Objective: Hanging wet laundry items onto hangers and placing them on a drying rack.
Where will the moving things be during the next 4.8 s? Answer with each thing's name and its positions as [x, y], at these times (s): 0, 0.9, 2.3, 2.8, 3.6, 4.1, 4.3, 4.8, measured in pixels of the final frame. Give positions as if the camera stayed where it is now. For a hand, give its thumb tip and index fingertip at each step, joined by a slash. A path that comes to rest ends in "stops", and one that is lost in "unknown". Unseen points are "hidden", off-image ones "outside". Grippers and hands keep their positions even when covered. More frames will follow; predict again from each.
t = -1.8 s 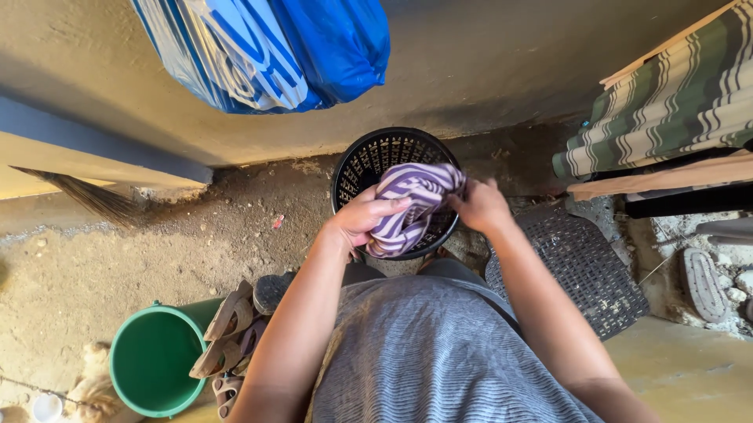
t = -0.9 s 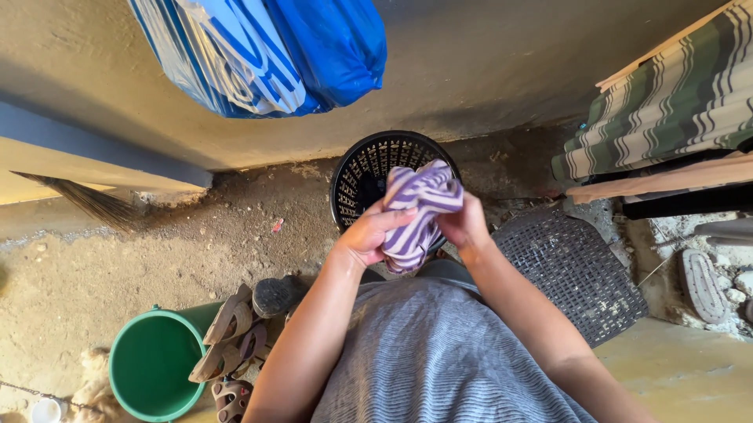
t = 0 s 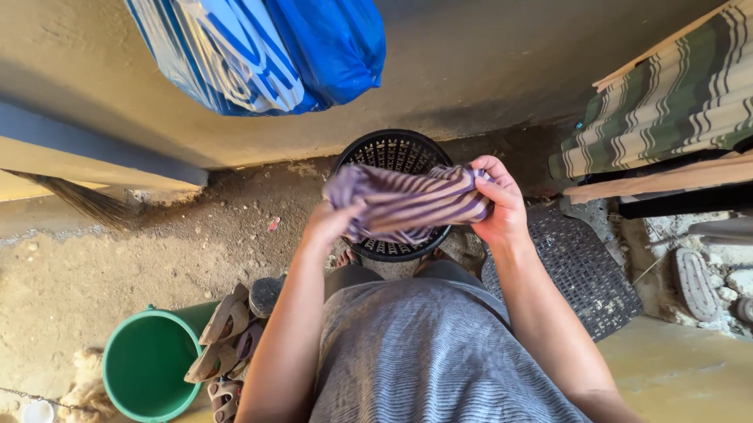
purple striped shirt: [409, 202] [419, 226] [408, 203] [405, 200] [413, 194] [444, 193] [450, 193] [394, 206]
left hand: [363, 201]/[354, 205] [410, 234]/[395, 222] [382, 198]/[379, 196] [406, 195]/[407, 187] [380, 197]/[396, 211] [349, 185]/[356, 195] [363, 185]/[368, 195] [410, 197]/[401, 173]
right hand: [478, 179]/[477, 162] [451, 184]/[448, 173] [462, 198]/[460, 199] [427, 196]/[420, 193] [434, 167]/[415, 160] [518, 155]/[504, 153] [527, 151]/[519, 153] [437, 228]/[436, 205]

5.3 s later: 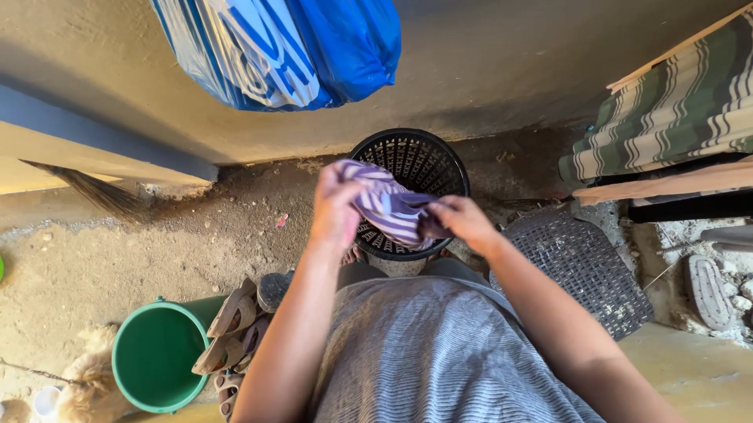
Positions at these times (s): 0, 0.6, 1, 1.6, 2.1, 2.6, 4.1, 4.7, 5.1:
purple striped shirt: [391, 206] [438, 208] [424, 184] [430, 183] [412, 203] [413, 213] [386, 165] [407, 206] [416, 215]
left hand: [366, 182]/[356, 164] [441, 253]/[435, 214] [441, 234]/[413, 238] [425, 248]/[408, 212] [413, 205]/[420, 198] [412, 211]/[421, 199] [398, 190]/[409, 155] [354, 202]/[338, 211] [375, 199]/[388, 186]
right hand: [437, 206]/[436, 213] [437, 175]/[420, 184] [453, 156]/[441, 155] [462, 135]/[450, 137] [441, 177]/[434, 171] [419, 205]/[408, 204] [434, 194]/[428, 190] [439, 207]/[435, 172] [466, 216]/[459, 193]

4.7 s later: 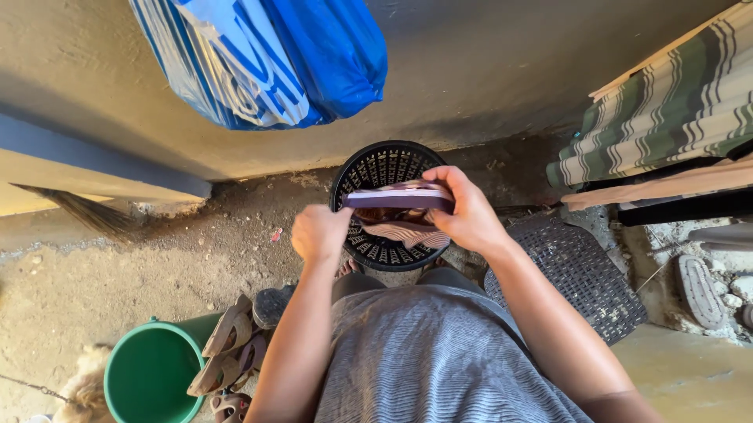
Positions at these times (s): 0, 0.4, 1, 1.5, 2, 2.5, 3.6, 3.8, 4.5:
purple striped shirt: [400, 211] [409, 221] [417, 224] [488, 176] [578, 146] [553, 166] [367, 193] [344, 202] [357, 198]
purple plastic hanger: hidden hidden hidden outside outside outside [520, 173] [527, 134] [390, 162]
left hand: [348, 209]/[332, 218] [369, 206]/[382, 192] [431, 161]/[435, 154] [572, 81]/[592, 72] [689, 22]/[713, 12] [662, 35]/[679, 26] [376, 109]/[388, 108] [355, 116]/[366, 114] [304, 125]/[317, 116]
right hand: [432, 212]/[427, 178] [459, 220]/[451, 197] [470, 236]/[462, 221] outside outside outside [541, 190]/[522, 191] [565, 168]/[534, 181] [441, 170]/[427, 182]

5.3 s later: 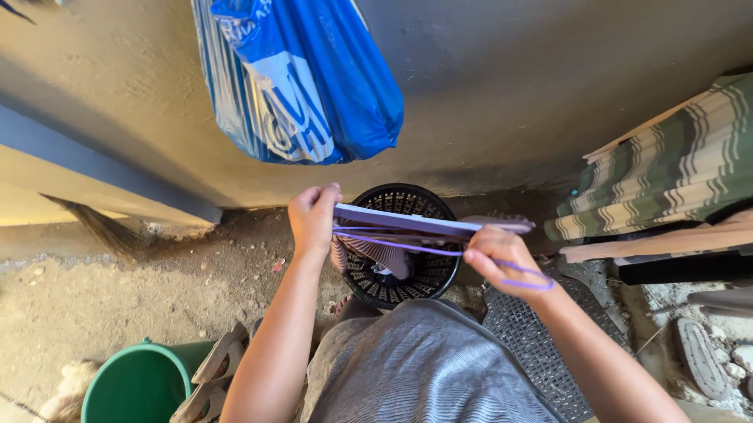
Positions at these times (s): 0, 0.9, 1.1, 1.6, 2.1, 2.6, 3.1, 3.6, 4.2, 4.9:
purple striped shirt: [394, 235] [401, 266] [398, 264] [413, 254] [430, 254] [432, 246] [438, 246] [517, 252] outside outside
purple plastic hanger: [441, 244] [437, 255] [435, 253] [439, 247] [444, 240] [436, 223] [442, 214] [531, 189] outside outside
left hand: [337, 188]/[342, 199] [368, 263]/[354, 239] [348, 242]/[356, 231] [374, 227]/[364, 230] [421, 257]/[410, 212] [410, 219]/[406, 213] [412, 210]/[403, 207] [498, 161]/[491, 157] outside outside
right hand: [467, 256]/[477, 260] [451, 258]/[465, 260] [450, 257]/[463, 260] [449, 254]/[466, 259] [446, 248]/[453, 245] [512, 249]/[517, 236] [558, 247]/[555, 233] [651, 306]/[647, 249] outside outside

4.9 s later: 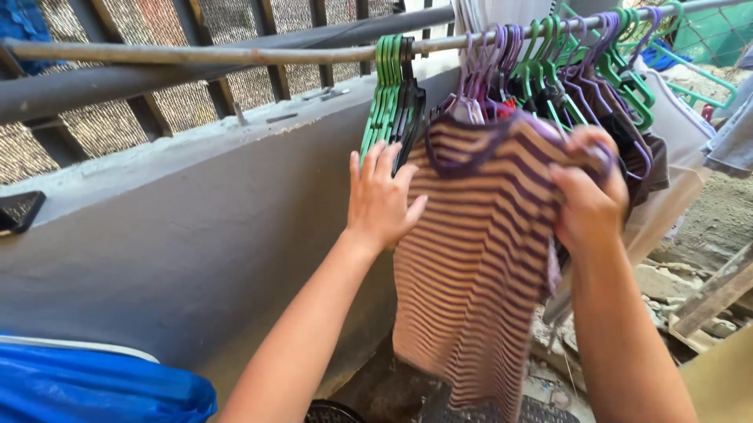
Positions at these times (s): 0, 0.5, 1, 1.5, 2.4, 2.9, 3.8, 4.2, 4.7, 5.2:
purple striped shirt: [476, 253] [432, 243] [437, 221] [459, 219] [452, 222] [464, 203] [450, 229] [452, 202] [464, 214] [456, 221]
purple plastic hanger: [488, 118] [447, 125] [453, 117] [461, 90] [466, 76] [475, 66] [477, 73] [470, 74] [470, 93] [463, 104]
bunch of green and black hangers: [393, 112] [393, 112] [393, 112] [396, 98] [387, 87] [387, 80] [392, 101] [396, 93] [385, 97] [357, 119]
green striped and peach tops on purple hangers: [473, 112] [473, 112] [473, 112] [474, 298] [486, 308] [458, 304] [468, 292] [473, 286] [479, 311] [475, 310]
left hand: [425, 198]/[411, 170] [368, 228]/[357, 198] [422, 194]/[415, 168] [439, 174]/[431, 148] [444, 141]/[435, 112] [444, 121]/[432, 94] [434, 92]/[413, 71] [415, 150]/[403, 104] [372, 140]/[344, 103] [341, 150]/[306, 126]
right hand: [558, 173]/[581, 142] [429, 194]/[436, 164] [468, 133]/[494, 106] [455, 129]/[477, 116] [478, 89]/[469, 88] [479, 93]/[476, 94] [478, 101]/[473, 99] [464, 90]/[465, 91] [473, 119]/[472, 109] [467, 132]/[472, 96]

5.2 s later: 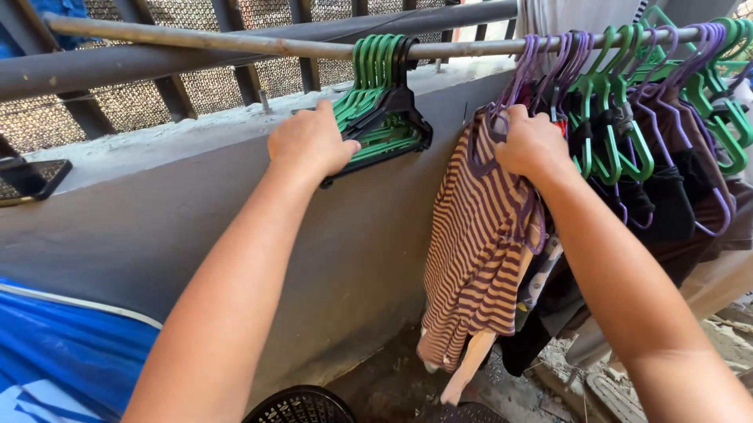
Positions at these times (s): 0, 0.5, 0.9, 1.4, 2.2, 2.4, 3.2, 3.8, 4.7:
purple striped shirt: [476, 241] [461, 278] [461, 278] [461, 278] hidden hidden hidden hidden hidden
purple plastic hanger: [504, 115] [478, 167] [478, 167] hidden hidden hidden hidden hidden hidden
bunch of green and black hangers: [379, 118] [373, 140] [357, 185] hidden hidden hidden hidden hidden hidden
green striped and peach tops on purple hangers: [473, 355] [445, 365] [445, 365] [445, 365] hidden hidden hidden hidden hidden
blue and lilac patterned garment: hidden hidden outside outside outside outside [322, 378] [322, 372] [322, 372]
left hand: [355, 149]/[322, 117] [359, 197]/[318, 146] [310, 306]/[256, 246] outside outside outside outside/[320, 414] outside outside/[338, 412]
right hand: [504, 147]/[517, 107] [412, 215]/[427, 175] [333, 362]/[341, 313] outside outside/[365, 421] outside/[362, 414] [355, 417]/[358, 412] stops

